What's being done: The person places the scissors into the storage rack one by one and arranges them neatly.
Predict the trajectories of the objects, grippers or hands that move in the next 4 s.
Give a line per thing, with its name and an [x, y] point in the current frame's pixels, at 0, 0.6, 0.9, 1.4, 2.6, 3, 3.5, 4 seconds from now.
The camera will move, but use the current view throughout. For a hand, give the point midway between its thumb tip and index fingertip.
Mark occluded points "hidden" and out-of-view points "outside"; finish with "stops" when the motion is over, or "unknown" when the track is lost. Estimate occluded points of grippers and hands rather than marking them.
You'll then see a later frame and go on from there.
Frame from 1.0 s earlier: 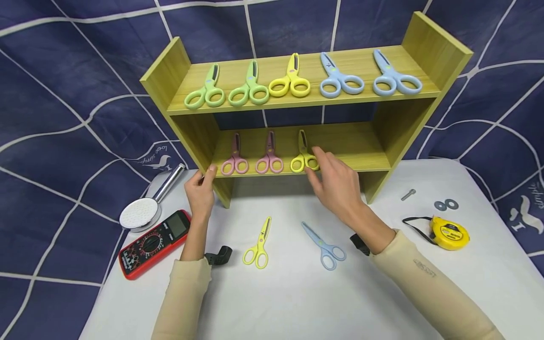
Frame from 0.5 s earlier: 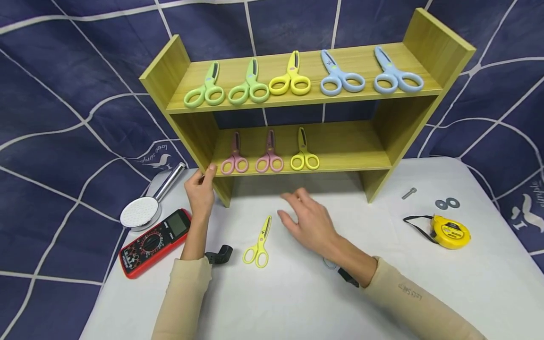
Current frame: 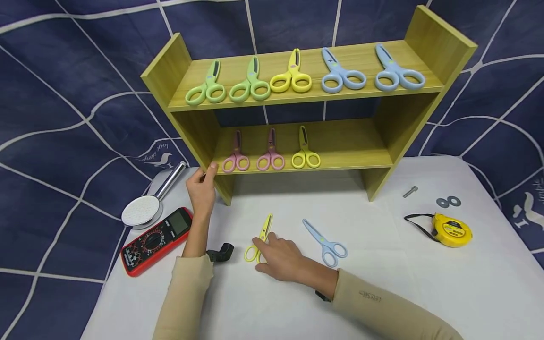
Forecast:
small yellow scissors: [263, 240] [272, 247] [286, 238] [327, 198] [336, 149] stops
right hand: [252, 259] [266, 265] [281, 257] [322, 216] [342, 158] [335, 176] [317, 252] [326, 269]

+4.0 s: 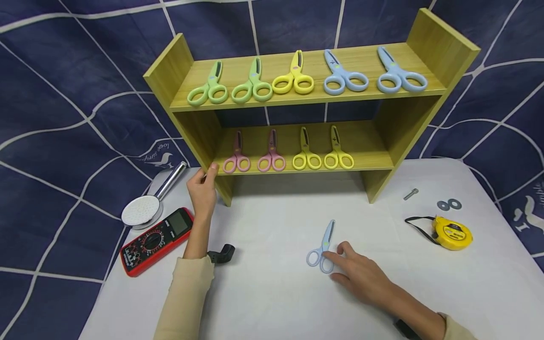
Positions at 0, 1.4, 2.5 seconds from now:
small light blue scissors: [324, 248] [331, 255] [375, 181]
right hand: [326, 271] [326, 273] [374, 198]

